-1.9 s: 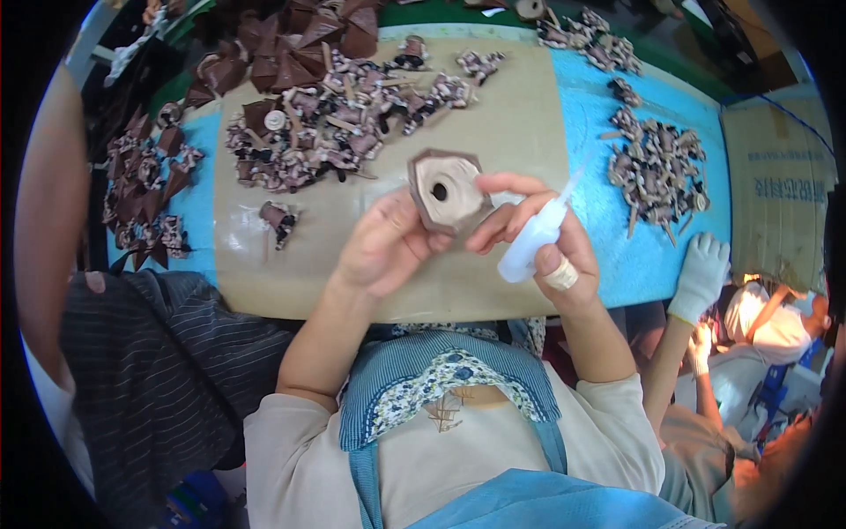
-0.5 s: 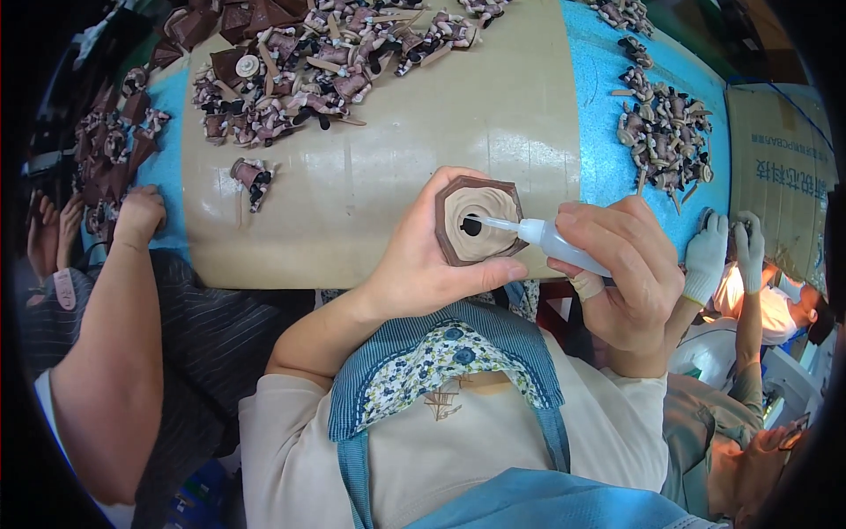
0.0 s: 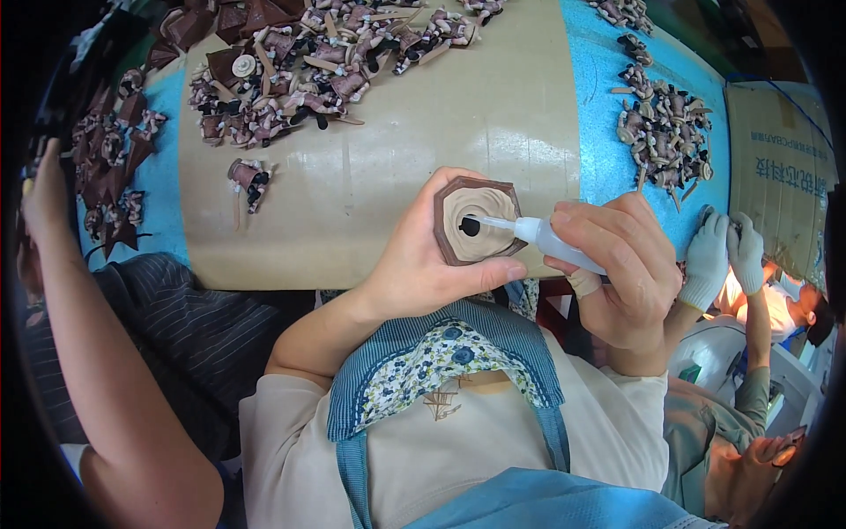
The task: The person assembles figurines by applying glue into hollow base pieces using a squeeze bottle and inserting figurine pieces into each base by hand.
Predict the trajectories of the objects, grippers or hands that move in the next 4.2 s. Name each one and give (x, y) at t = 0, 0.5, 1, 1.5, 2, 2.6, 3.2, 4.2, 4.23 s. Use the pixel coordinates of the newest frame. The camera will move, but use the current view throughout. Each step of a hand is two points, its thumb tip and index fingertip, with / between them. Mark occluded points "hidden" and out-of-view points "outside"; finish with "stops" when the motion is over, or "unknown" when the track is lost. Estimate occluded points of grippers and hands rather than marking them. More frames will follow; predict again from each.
translucent glue squeeze bottle: (562, 243) (558, 135) (495, 106) stops
brown hollow pyramid base: (476, 221) (429, 198) (388, 136) (414, 163) (403, 177) (440, 197) (432, 197) (501, 240) (502, 241)
small painted figurine with sword: hidden hidden hidden (626, 82) (542, 178) (530, 205) (526, 210) (536, 258) (537, 258)
left hand: (517, 277)/(491, 189) (459, 235)/(429, 159) (421, 172)/(370, 88) (469, 161)/(362, 164) (470, 172)/(339, 176) (508, 239)/(447, 157) (502, 242)/(451, 174) (514, 290)/(515, 203) (514, 291)/(516, 204)
right hand: (569, 261)/(566, 221) (542, 152)/(546, 115) (612, 90)/(607, 49) (615, 86)/(619, 66) (563, 183)/(546, 135) (526, 231)/(542, 174) (528, 230)/(546, 180) (537, 267)/(535, 240) (538, 267)/(536, 241)

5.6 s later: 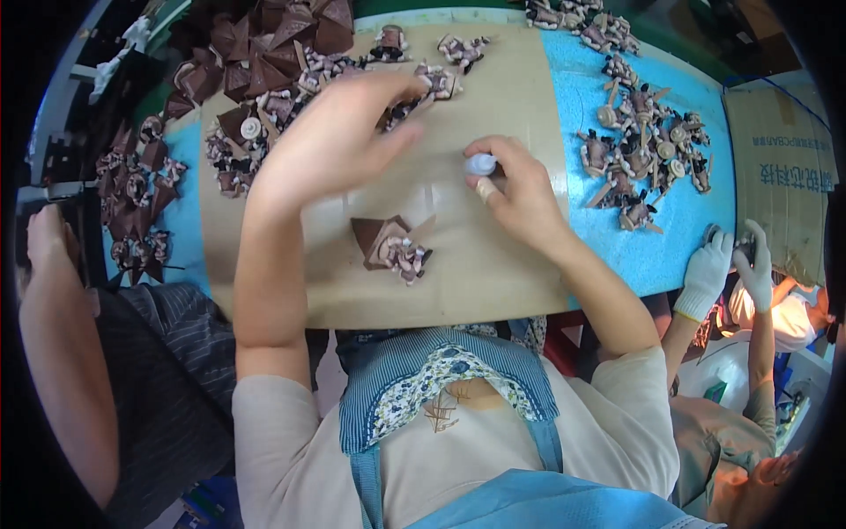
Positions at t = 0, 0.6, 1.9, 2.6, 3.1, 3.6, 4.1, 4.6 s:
translucent glue squeeze bottle: (480, 165) (550, 174) (539, 313) (555, 300) (488, 143) (471, 137) stops
brown hollow pyramid base: hidden outside (471, 283) (475, 279) (406, 198) (416, 206) (387, 237) (443, 243)
small painted figurine with sword: hidden hidden hidden hidden (600, 156) (596, 154) (573, 183) (556, 245)
left hand: (406, 134)/(414, 90) outside (494, 342)/(484, 243) (500, 336)/(488, 244) (445, 246)/(406, 154) (453, 227)/(381, 173) (454, 227)/(324, 251) (469, 305)/(432, 182)
right hand: (482, 187)/(478, 154) (526, 188)/(530, 157) (540, 317)/(549, 293) (555, 307)/(562, 285) (483, 160)/(483, 122) (601, 155)/(584, 120) (568, 184)/(575, 162) (540, 270)/(557, 220)

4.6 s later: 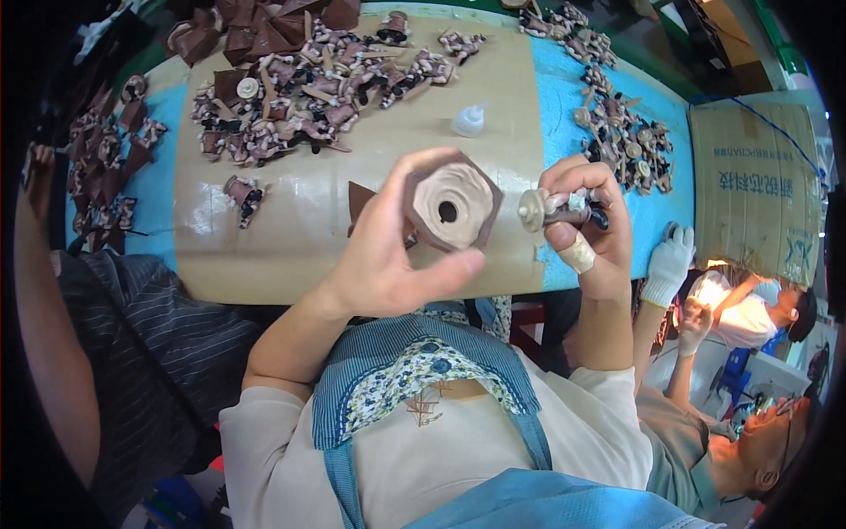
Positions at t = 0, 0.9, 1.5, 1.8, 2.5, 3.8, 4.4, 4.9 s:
translucent glue squeeze bottle: (468, 122) (468, 122) (468, 122) (468, 122) (538, 131) (560, 263) (581, 244) (481, 128)
brown hollow pyramid base: (452, 205) (488, 263) (478, 259) (399, 162) (381, 161) stops
small painted figurine with sword: (562, 209) (518, 280) (512, 261) (440, 171) (417, 165) stops
brown hollow pyramid base: hidden hidden hidden hidden hidden (473, 252) (478, 245) (433, 160)
left hand: (480, 264)/(448, 146) (507, 304)/(510, 219) (490, 316)/(517, 238) (401, 207)/(431, 120) outside (501, 312)/(492, 218) (508, 296)/(491, 215) (448, 216)/(424, 110)
right hand: (544, 234)/(559, 191) (507, 285)/(509, 260) (541, 264)/(516, 248) (495, 153)/(499, 100) (521, 146)/(517, 120) (555, 279)/(565, 249) (570, 256)/(587, 229) (477, 150)/(475, 114)

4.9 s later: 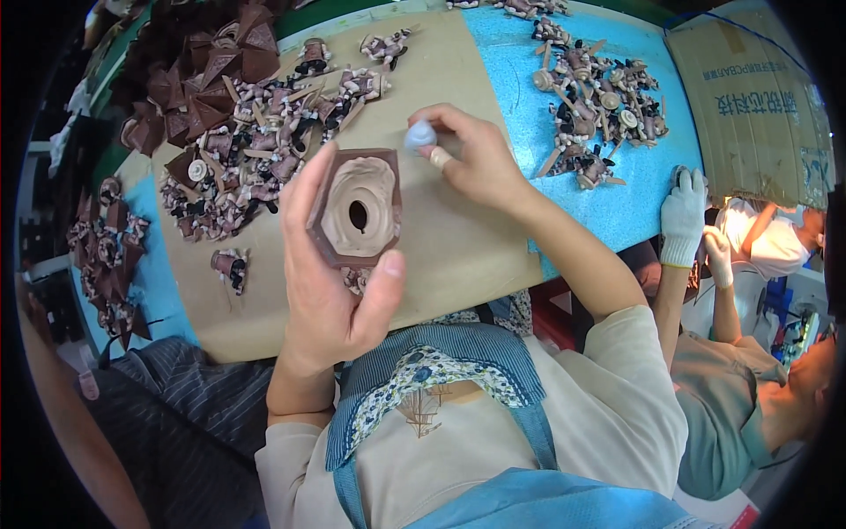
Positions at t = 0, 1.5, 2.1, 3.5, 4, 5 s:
brown hollow pyramid base: (357, 208) (367, 274) (385, 243) (448, 274) (454, 284) (472, 279)
small painted figurine with sword: hidden (456, 252) (480, 239) (476, 272) (476, 297) (477, 294)
left hand: (392, 257)/(332, 160) (437, 294)/(364, 227) (451, 257)/(408, 209) (477, 313)/(450, 228) (483, 315)/(459, 236) (498, 304)/(468, 234)
right hand: (429, 157)/(415, 120) (495, 275)/(501, 180) (463, 275)/(486, 207) (474, 289)/(467, 264) (473, 304)/(464, 285) (463, 314)/(487, 293)

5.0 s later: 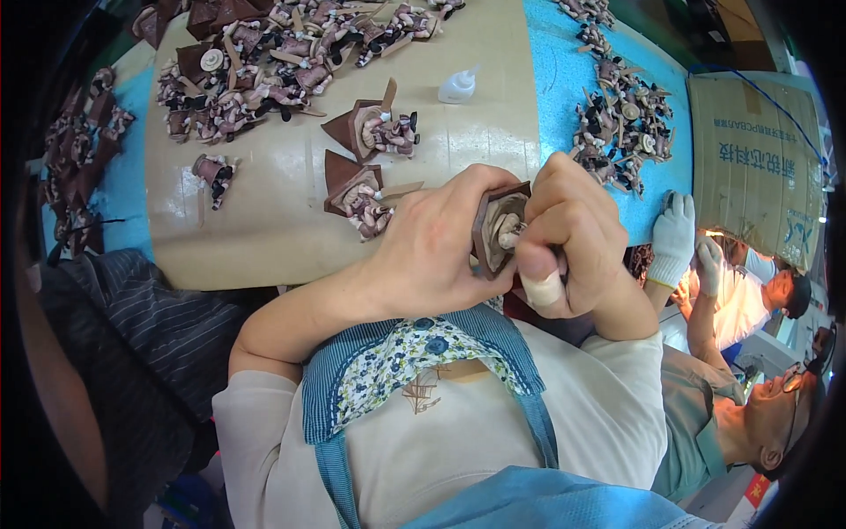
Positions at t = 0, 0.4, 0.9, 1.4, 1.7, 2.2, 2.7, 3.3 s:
brown hollow pyramid base: (500, 230) (497, 249) (493, 242) (484, 233) (482, 233) (483, 239) (485, 251) (479, 239)
small painted figurine with sword: (522, 238) (514, 252) (520, 246) (514, 235) (529, 244) (522, 246) (500, 243) hidden
left hand: (516, 263)/(512, 182) (505, 271)/(515, 213) (512, 271)/(511, 205) (510, 261)/(500, 193) (509, 261)/(498, 193) (495, 251)/(500, 206) (485, 256)/(502, 214) (491, 266)/(502, 199)
right hand: (503, 256)/(531, 239) (504, 261)/(533, 264) (520, 228)/(537, 239) (518, 201)/(527, 222) (501, 234)/(524, 231) (499, 241)/(522, 232) (509, 232)/(521, 229) (516, 214)/(523, 221)

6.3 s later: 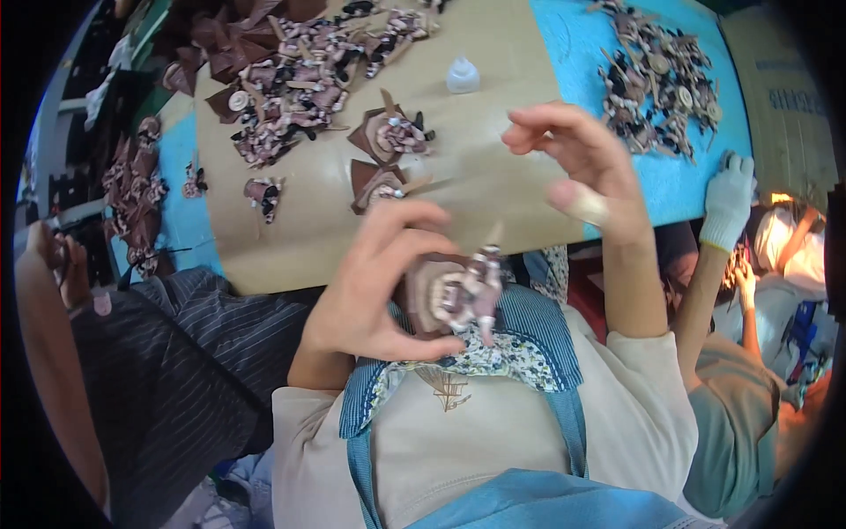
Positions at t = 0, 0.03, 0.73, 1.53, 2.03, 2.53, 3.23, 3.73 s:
brown hollow pyramid base: (374, 184) (374, 184) (403, 258) (376, 202) (300, 167) (162, 44) hidden hidden
small painted figurine with sword: (391, 197) (391, 197) hidden hidden (324, 217) (193, 58) hidden hidden
brown hollow pyramid base: (377, 135) (377, 135) (354, 188) hidden hidden hidden hidden hidden
brown hollow pyramid base: (431, 295) (416, 292) (362, 245) (323, 215) (263, 176) (136, 73) hidden hidden
small painted figurine with sword: (476, 292) (458, 284) (391, 229) (290, 192) (231, 160) (107, 83) hidden hidden
left hand: (453, 340)/(452, 249) (444, 334)/(430, 246) (402, 298)/(383, 207) (313, 243)/(320, 155) (233, 171)/(257, 112) (116, 65)/(133, 45) (239, 4)/outside (325, 33)/(327, 35)
right hand: (539, 233)/(504, 154) (530, 208)/(504, 120) (432, 230)/(360, 180) (381, 231)/(392, 165) (301, 235)/(288, 131) (446, 204)/(446, 194) (534, 80)/(533, 70) (464, 99)/(461, 61)

